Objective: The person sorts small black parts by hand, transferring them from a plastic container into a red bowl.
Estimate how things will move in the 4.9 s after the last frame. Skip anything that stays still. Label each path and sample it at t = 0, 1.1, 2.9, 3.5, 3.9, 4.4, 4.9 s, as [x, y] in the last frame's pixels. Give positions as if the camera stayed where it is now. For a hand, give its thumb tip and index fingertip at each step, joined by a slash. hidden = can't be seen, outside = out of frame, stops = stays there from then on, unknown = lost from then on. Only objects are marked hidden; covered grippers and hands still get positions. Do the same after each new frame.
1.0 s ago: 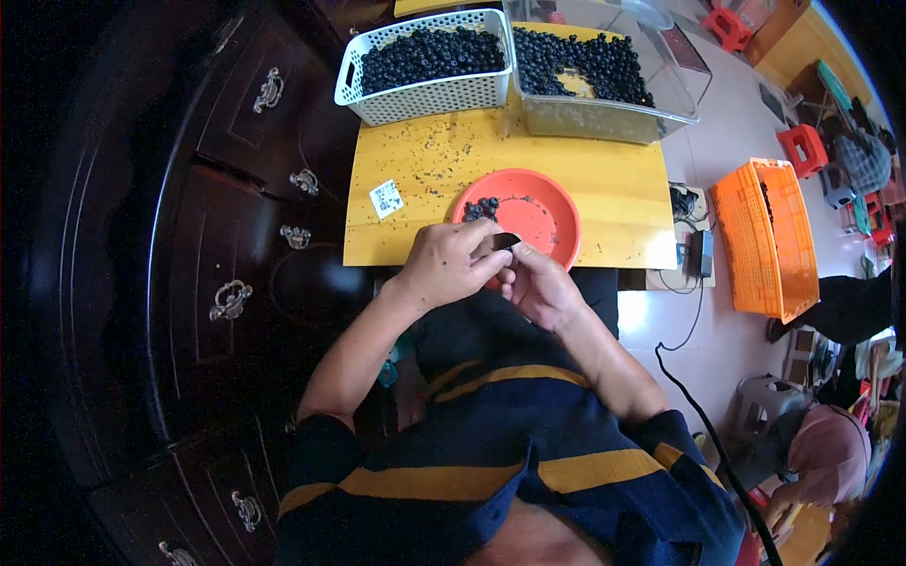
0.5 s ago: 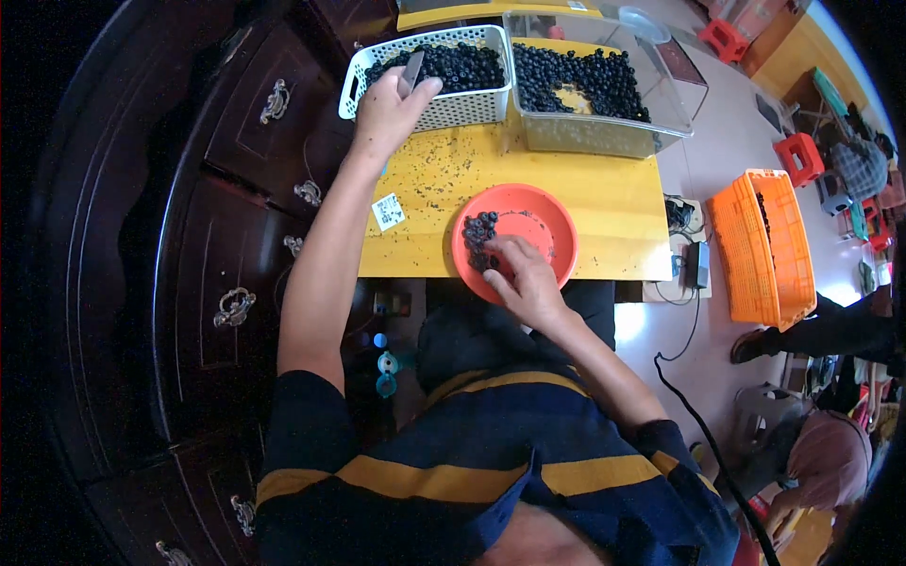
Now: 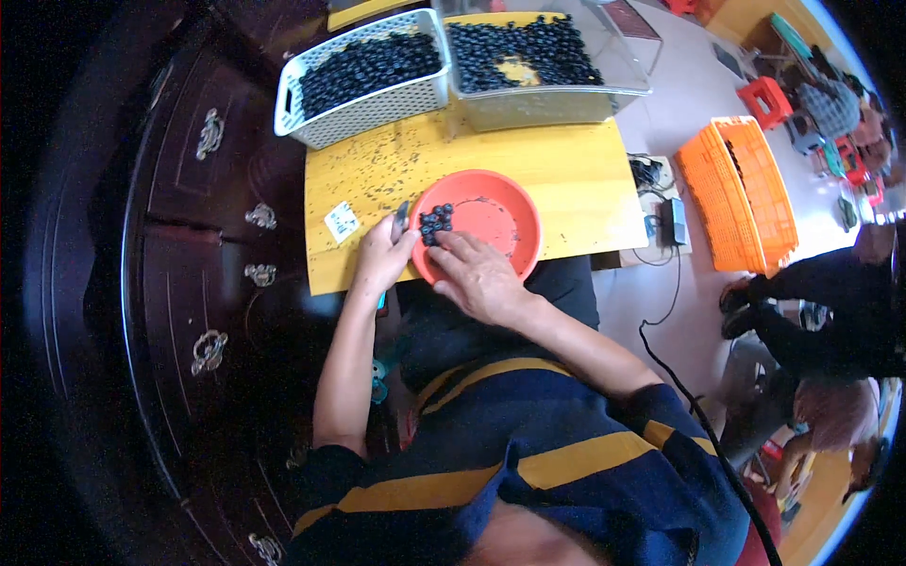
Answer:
right hand: [441, 286]/[436, 249] [427, 295]/[424, 257] [453, 279]/[467, 270] [435, 266]/[450, 258] [437, 245]/[447, 244] [434, 259]/[452, 242] [440, 230]/[455, 229]

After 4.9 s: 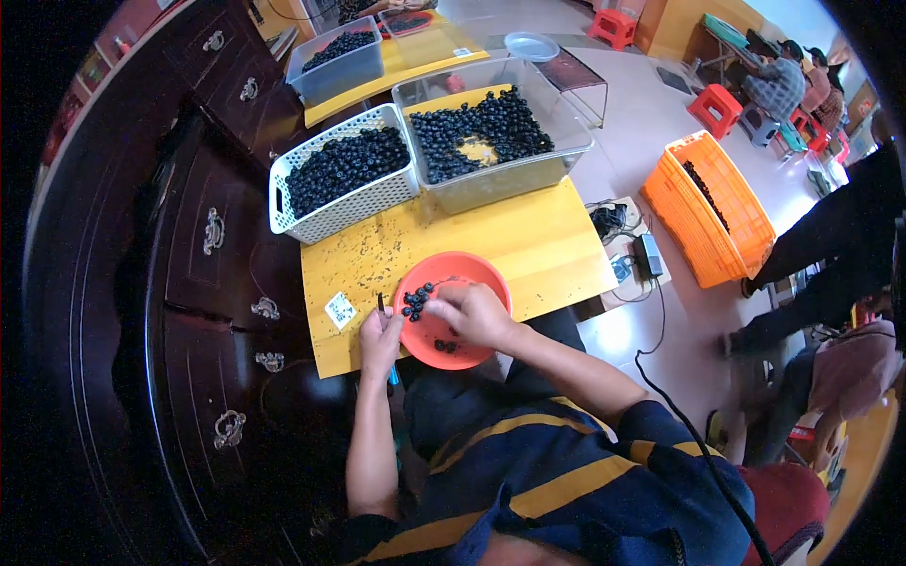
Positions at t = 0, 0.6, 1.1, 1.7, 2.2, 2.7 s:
small knife with teal handle: [381, 307] [381, 309] [383, 342] [417, 358] [421, 356] [416, 349]
left hand: [399, 313]/[398, 315] [397, 314]/[396, 320] [412, 336]/[404, 324] [444, 345]/[435, 336] [451, 338]/[449, 337] [443, 334]/[435, 324]
right hand: [427, 308]/[440, 306] [453, 287]/[441, 290] [451, 300]/[439, 323] [445, 325]/[444, 342] [456, 316]/[455, 333] [462, 305]/[460, 325]

